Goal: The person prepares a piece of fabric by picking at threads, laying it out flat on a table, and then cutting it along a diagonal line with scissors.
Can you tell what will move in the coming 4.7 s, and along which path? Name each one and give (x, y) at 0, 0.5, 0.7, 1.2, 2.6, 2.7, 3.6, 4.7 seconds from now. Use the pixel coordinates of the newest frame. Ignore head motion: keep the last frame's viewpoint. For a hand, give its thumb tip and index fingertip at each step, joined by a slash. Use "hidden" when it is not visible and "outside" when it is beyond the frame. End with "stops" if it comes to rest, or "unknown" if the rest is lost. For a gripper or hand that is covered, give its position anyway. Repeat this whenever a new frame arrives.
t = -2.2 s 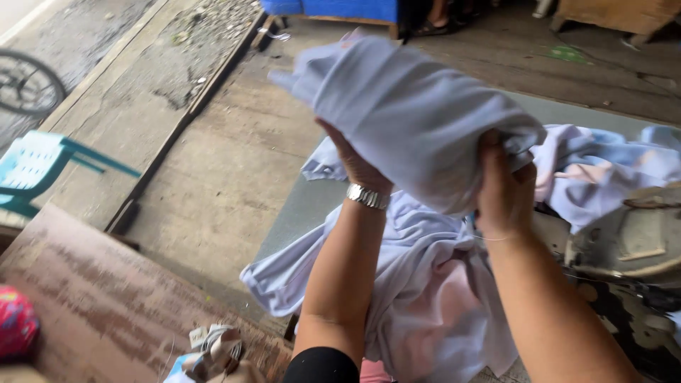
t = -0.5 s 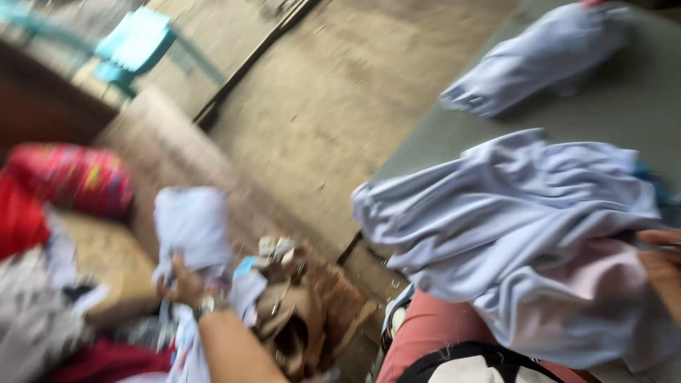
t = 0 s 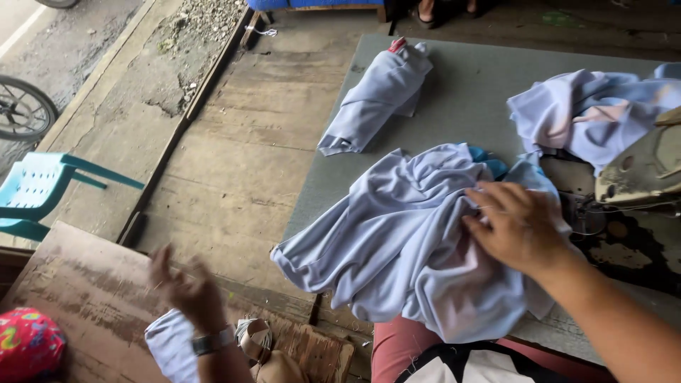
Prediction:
lavender jersey with pink, blue and orange print: (415, 234) (449, 244) (443, 241) (424, 249) (408, 356) (404, 351) (419, 228) (375, 216)
left hand: (192, 259)/(170, 246) (436, 196)/(444, 175) (409, 170)/(419, 139) (437, 159)/(445, 153) (169, 327)/(177, 290) (214, 307)/(229, 289) (532, 217)/(544, 227) (505, 256)/(514, 212)
right hand: (464, 221)/(467, 191) (496, 220)/(503, 175) (506, 209)/(501, 182) (491, 240)/(491, 226) outside outside/(662, 316) (614, 287)/(624, 255) (536, 256)/(534, 235)

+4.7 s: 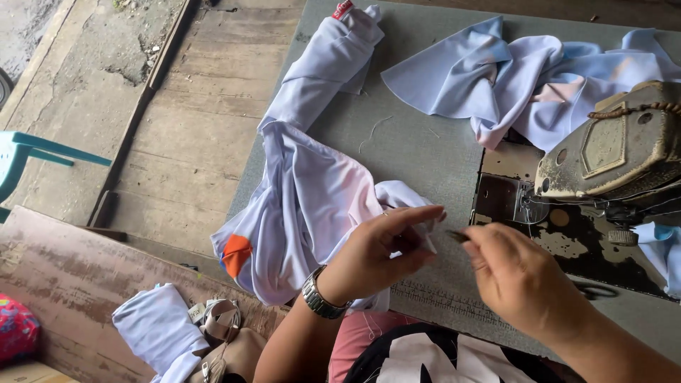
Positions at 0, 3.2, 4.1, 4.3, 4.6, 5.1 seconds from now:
lavender jersey with pink, blue and orange print: (309, 213) (330, 327) (346, 204) (349, 203) (355, 209) (338, 197)
left hand: (432, 258)/(442, 213) (131, 379)/(128, 375) (344, 100)/(342, 97) (335, 86)/(338, 83) (360, 64)/(361, 67) (465, 258)/(464, 219)
right hand: (466, 254)/(464, 234) (600, 319)/(579, 292) (507, 323)/(502, 292) (522, 327)/(499, 289) (543, 315)/(514, 285) (533, 318)/(515, 292)

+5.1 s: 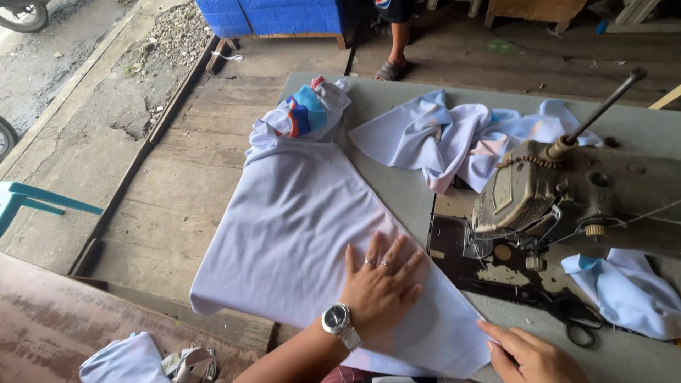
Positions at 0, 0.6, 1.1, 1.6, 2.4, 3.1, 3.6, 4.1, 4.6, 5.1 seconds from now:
lavender jersey with pink, blue and orange print: (314, 234) (317, 236) (317, 239) (327, 233) (329, 231) (326, 230) (324, 230) (323, 233) (323, 228) (319, 229)
large black scissors: (553, 305) (553, 305) (554, 316) outside outside (515, 370) (494, 345) (482, 337) (466, 315) (451, 298)
left hand: (424, 286)/(424, 252) (416, 277)/(415, 238) (372, 287)/(358, 245) (363, 290)/(346, 247) (361, 294)/(345, 251) stops
right hand: (497, 347)/(479, 322) (579, 346)/(557, 319) (600, 369)/(571, 320) outside outside outside outside outside (479, 371)/(496, 373) (469, 348)/(483, 351)

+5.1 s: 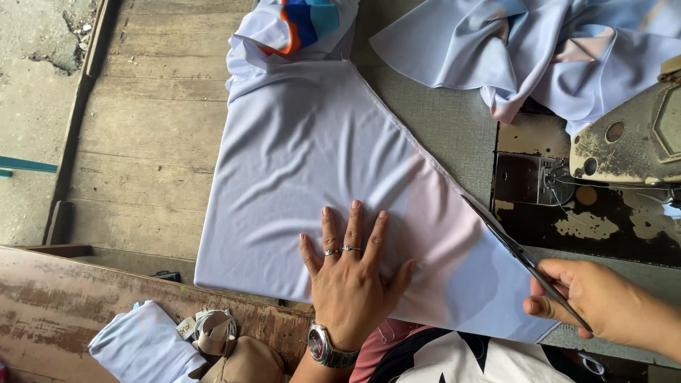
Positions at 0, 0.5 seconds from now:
large black scissors: (527, 263) (515, 245)
right hand: (523, 302)/(540, 304) (504, 274)/(523, 277)

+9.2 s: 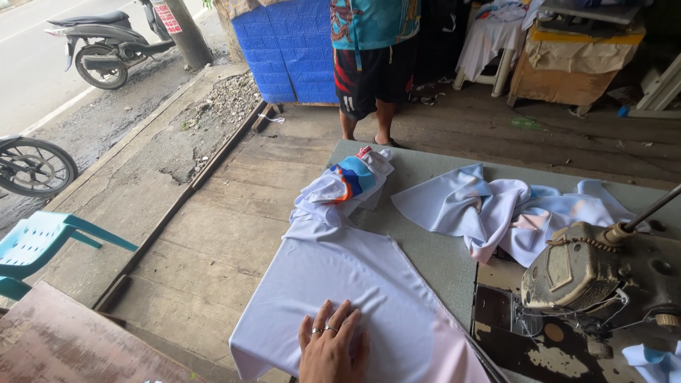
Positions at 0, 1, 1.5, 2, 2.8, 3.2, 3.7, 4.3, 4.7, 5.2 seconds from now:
lavender jersey with pink, blue and orange print: (340, 287) (344, 284) (342, 285) (347, 289) (362, 307) (358, 306) stops
large black scissors: hidden hidden hidden (508, 380) outside outside outside (496, 372) (480, 349) (458, 320)

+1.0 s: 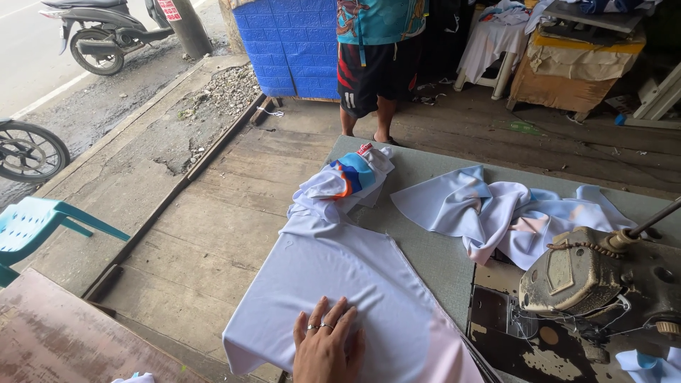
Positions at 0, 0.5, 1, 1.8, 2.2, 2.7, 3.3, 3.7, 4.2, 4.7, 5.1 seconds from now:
lavender jersey with pink, blue and orange print: (340, 282) (338, 283) (343, 287) (358, 305) (354, 304) (352, 301) stops
large black scissors: hidden hidden (499, 382) outside outside outside (490, 375) (474, 352) (453, 322) (435, 300) (430, 295)
left hand: (360, 334)/(355, 311) (360, 334)/(355, 312) (362, 335)/(355, 312) (362, 346)/(357, 322) (363, 346)/(357, 322) (365, 345)/(360, 322) stops

